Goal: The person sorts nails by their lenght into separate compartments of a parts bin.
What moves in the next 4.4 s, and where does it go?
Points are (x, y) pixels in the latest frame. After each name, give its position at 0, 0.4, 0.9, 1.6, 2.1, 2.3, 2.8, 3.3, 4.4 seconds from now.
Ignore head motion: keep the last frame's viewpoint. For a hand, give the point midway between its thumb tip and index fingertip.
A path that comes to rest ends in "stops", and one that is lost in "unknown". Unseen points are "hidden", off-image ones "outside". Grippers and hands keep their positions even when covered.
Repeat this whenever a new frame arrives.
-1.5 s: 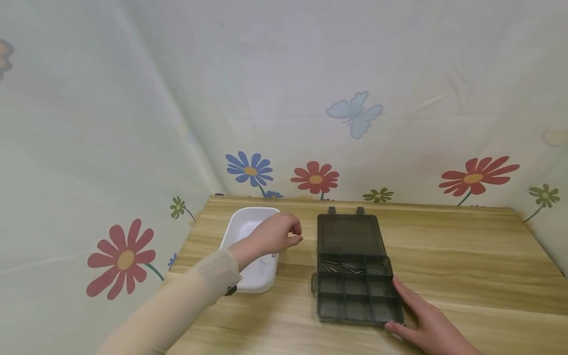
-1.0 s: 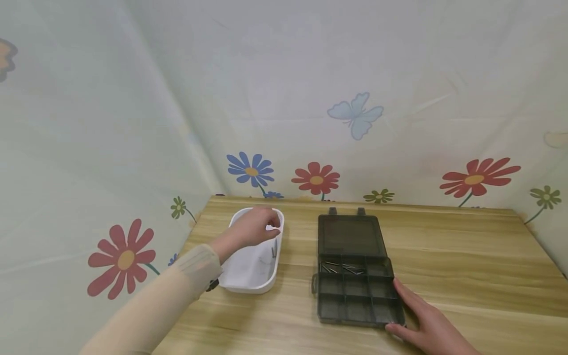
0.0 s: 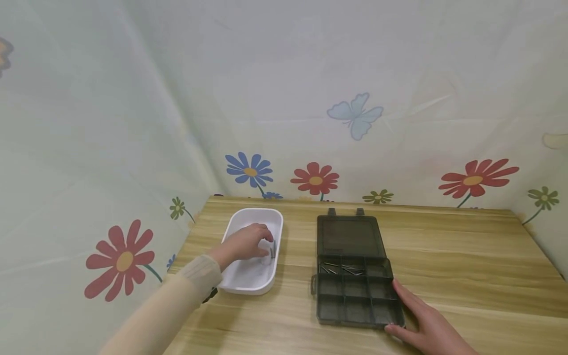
metal nail: (271, 253) (271, 252) (269, 251) (266, 254) (268, 256) (268, 256) (267, 256) (267, 246) (314, 248)
left hand: (265, 246) (267, 252) (266, 252) (260, 254) (263, 254) (263, 254) (261, 254) (262, 245) (305, 247)

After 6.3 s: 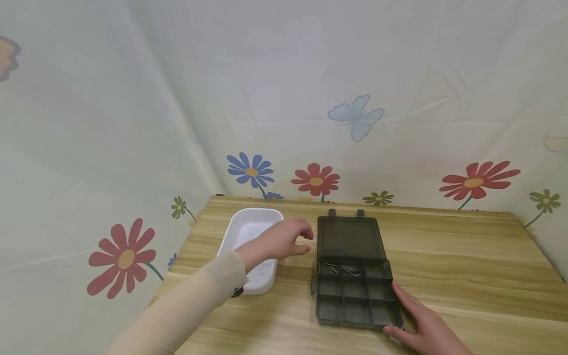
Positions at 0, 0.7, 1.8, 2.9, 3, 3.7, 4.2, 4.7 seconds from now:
metal nail: (274, 247) (274, 247) (274, 247) (269, 255) (269, 255) (268, 257) (268, 257) (272, 244)
left hand: (304, 242) (270, 229) (270, 246) (265, 252) (264, 253) (262, 254) (261, 253) (264, 243)

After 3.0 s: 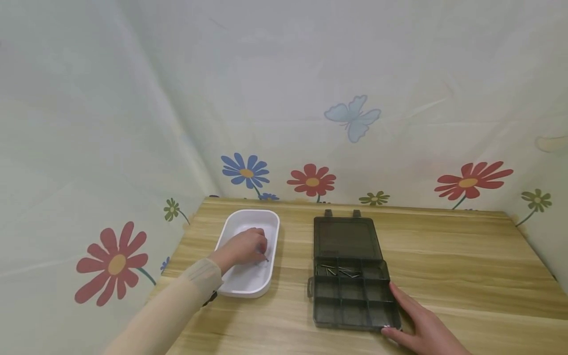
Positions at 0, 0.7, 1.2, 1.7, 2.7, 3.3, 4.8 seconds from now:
metal nail: (265, 257) (264, 259) (265, 259) (268, 246) (316, 249) (343, 260) hidden
left hand: (260, 255) (258, 257) (257, 255) (260, 245) (305, 248) (333, 256) (333, 260)

